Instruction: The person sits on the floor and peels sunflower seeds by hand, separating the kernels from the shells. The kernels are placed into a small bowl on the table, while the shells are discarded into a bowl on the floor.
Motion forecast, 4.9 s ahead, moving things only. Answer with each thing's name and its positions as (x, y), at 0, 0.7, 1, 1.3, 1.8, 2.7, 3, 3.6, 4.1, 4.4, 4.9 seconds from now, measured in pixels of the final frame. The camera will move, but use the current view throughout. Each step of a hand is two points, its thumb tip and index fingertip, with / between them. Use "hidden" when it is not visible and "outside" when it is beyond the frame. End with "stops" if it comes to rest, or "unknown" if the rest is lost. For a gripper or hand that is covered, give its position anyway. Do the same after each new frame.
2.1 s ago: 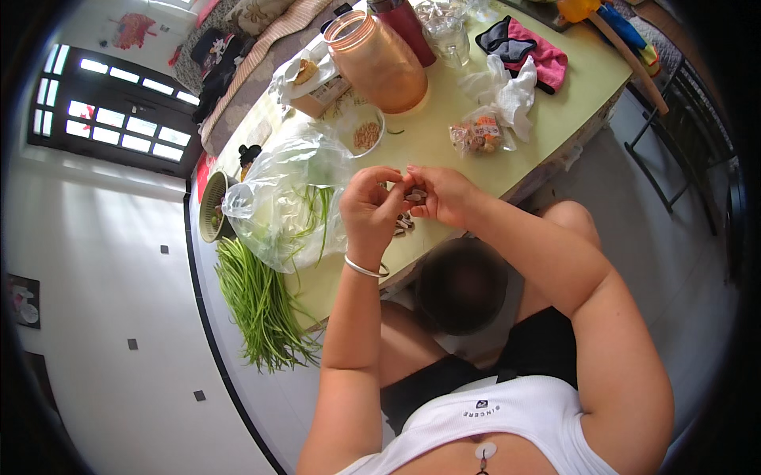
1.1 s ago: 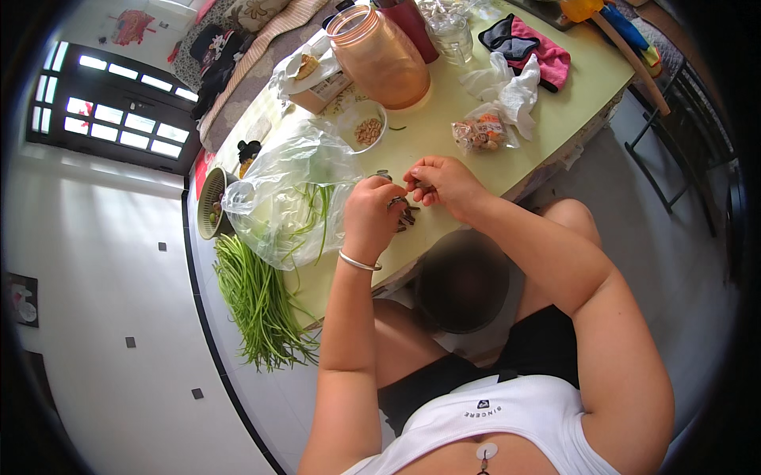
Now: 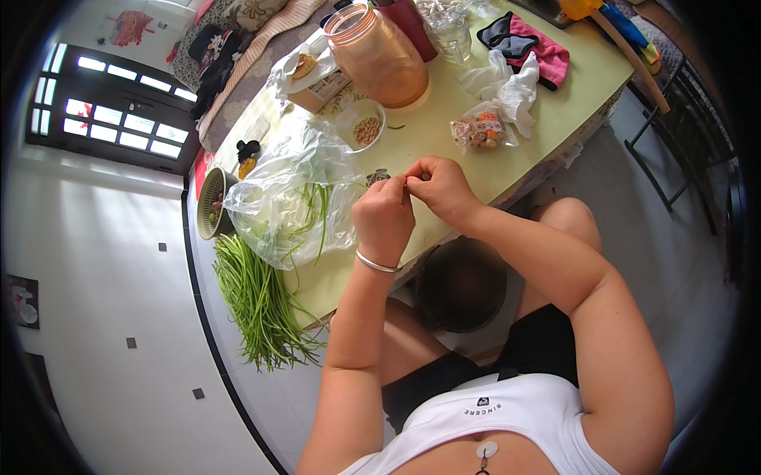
handful of dark sunflower seed shells: hidden (421, 179) (423, 181) (426, 182) (430, 184) (426, 190) (434, 187) (428, 190) (426, 176) hidden hidden
left hand: (405, 185)/(404, 178) (401, 192)/(401, 183) (402, 192)/(400, 182) (398, 191)/(396, 179) (397, 183)/(391, 175) (382, 183)/(384, 182) (387, 183)/(387, 185) (399, 186)/(403, 178) (405, 192)/(405, 183) (401, 188)/(396, 179) (398, 186)/(396, 176)
right hand: (405, 181)/(406, 182) (404, 187)/(403, 188) (408, 185)/(407, 187) (409, 186)/(408, 187) (419, 173)/(410, 175) (415, 178)/(404, 180) (422, 177)/(412, 178) (411, 178)/(410, 182) stops

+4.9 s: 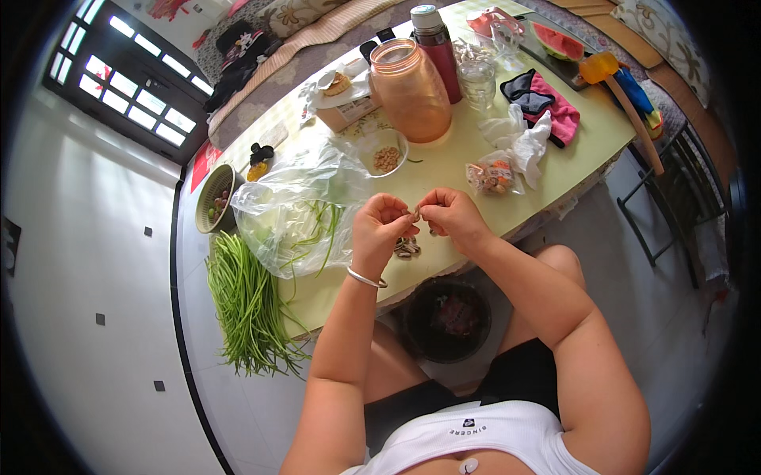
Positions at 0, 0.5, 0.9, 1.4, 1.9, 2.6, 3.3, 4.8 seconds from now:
left hand: (411, 215)/(409, 206) (413, 216)/(412, 210) (363, 162)/(362, 158) (416, 208)/(411, 199) (420, 214)/(421, 208) (417, 215)/(420, 203) (411, 215)/(409, 204) (398, 218)/(397, 212)
right hand: (423, 210)/(423, 211) (423, 214)/(420, 215) (436, 193)/(431, 194) (441, 182)/(429, 192) (430, 199)/(428, 199) (420, 211)/(424, 212) (420, 210)/(421, 211) (419, 205)/(415, 213)

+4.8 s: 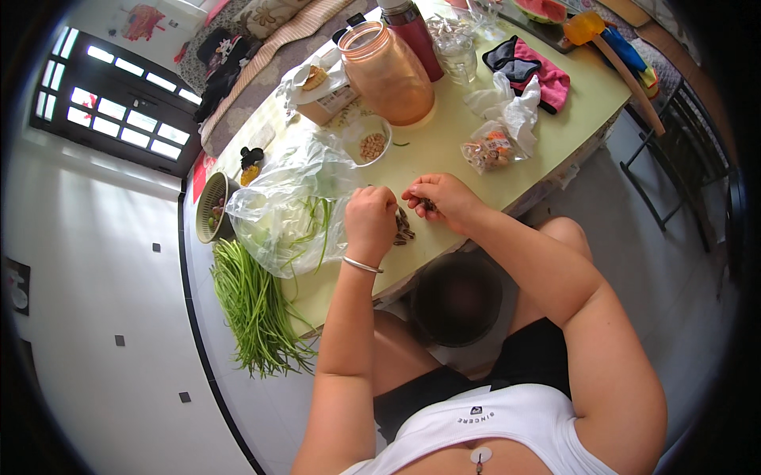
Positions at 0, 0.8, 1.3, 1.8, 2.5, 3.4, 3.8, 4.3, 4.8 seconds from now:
left hand: (392, 205)/(390, 199) (407, 201)/(405, 193) (399, 208)/(393, 202) (399, 201)/(397, 195) (359, 157)/(353, 147) (400, 198)/(400, 190) (404, 199)/(405, 195) (398, 205)/(398, 197) (395, 203)/(391, 193)

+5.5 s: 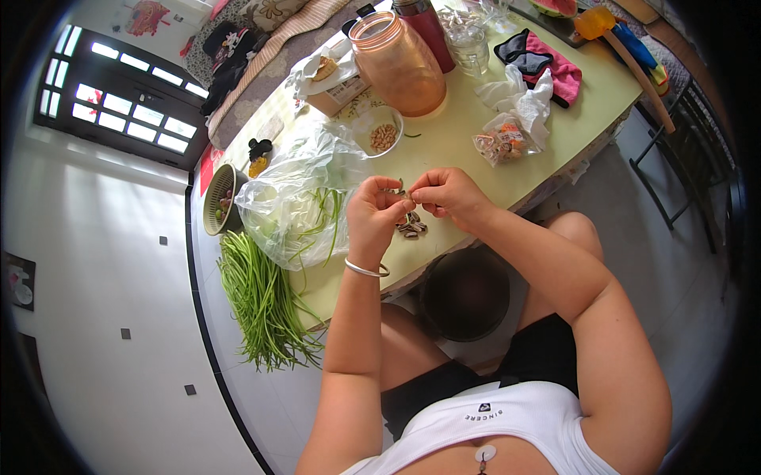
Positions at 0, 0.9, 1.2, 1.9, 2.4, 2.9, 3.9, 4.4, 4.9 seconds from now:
left hand: (410, 201)/(398, 186) (358, 144)/(356, 139) (399, 185)/(396, 182) (412, 185)/(411, 179) (413, 193)/(411, 183) (403, 189)/(402, 177) (392, 182)/(393, 179) (409, 184)/(410, 178) (416, 195)/(414, 186)
right hand: (414, 194)/(413, 195) (432, 175)/(425, 171) (428, 169)/(424, 174) (419, 182)/(419, 186) (419, 187)/(419, 189) (427, 183)/(421, 183) (427, 163)/(427, 176) (416, 181)/(417, 183) (417, 190)/(417, 191)

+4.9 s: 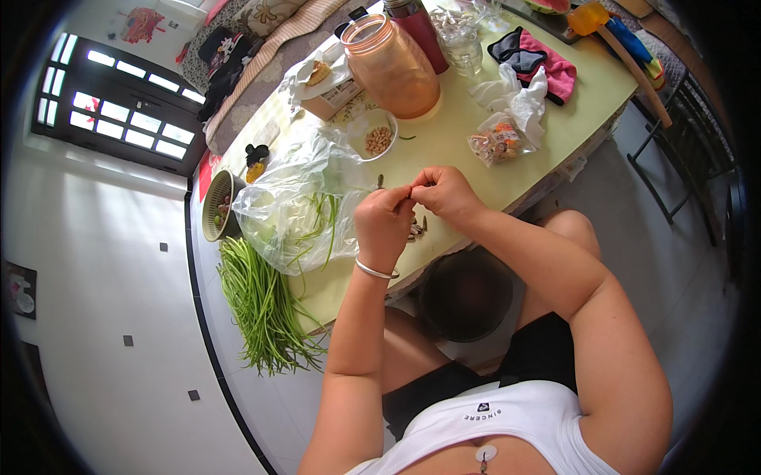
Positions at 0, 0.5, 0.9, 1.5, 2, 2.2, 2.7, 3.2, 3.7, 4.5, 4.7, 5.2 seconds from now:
left hand: (411, 198)/(409, 188) (409, 200)/(407, 192) (403, 198)/(401, 188) (399, 188)/(400, 186) (394, 194)/(392, 186) (396, 200)/(396, 195) (389, 211)/(392, 210) (389, 203)/(392, 195) (403, 197)/(405, 187) (401, 201)/(398, 192) (398, 200)/(393, 193) (402, 191)/(399, 190)
right hand: (412, 192)/(412, 193) (412, 193)/(414, 195) (412, 194)/(413, 194) (420, 178)/(412, 187) (426, 172)/(419, 178) (423, 177)/(417, 182) (416, 187)/(411, 191) (413, 191)/(408, 196) (410, 192)/(410, 196) (411, 196)/(412, 198) (410, 195)/(409, 197) (416, 191)/(405, 193)

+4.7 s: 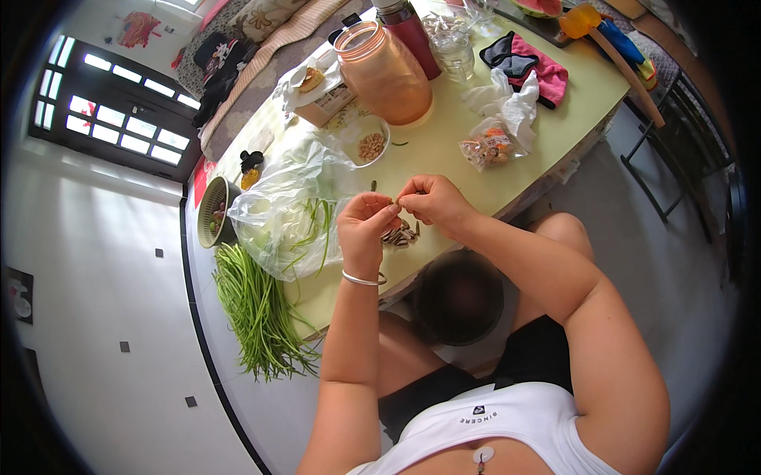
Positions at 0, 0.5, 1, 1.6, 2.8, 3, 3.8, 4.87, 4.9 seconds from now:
handful of dark sunflower seed shells: hidden (418, 209) (430, 190) (429, 202) (428, 209) (427, 209) (423, 212) (429, 195) (427, 196)
left hand: (392, 205)/(387, 198) (395, 197)/(392, 196) (348, 156)/(342, 149) (393, 190)/(393, 187) (403, 207)/(398, 198) (403, 209)/(399, 198) (392, 200)/(391, 198) (345, 153)/(344, 150) (342, 153)/(341, 150)
right hand: (404, 201)/(403, 203) (409, 197)/(398, 199) (417, 172)/(411, 181) (412, 190)/(407, 193) (405, 197)/(406, 200) (405, 197)/(408, 200) (405, 201)/(402, 199) (412, 180)/(409, 185) (411, 181)/(408, 186)

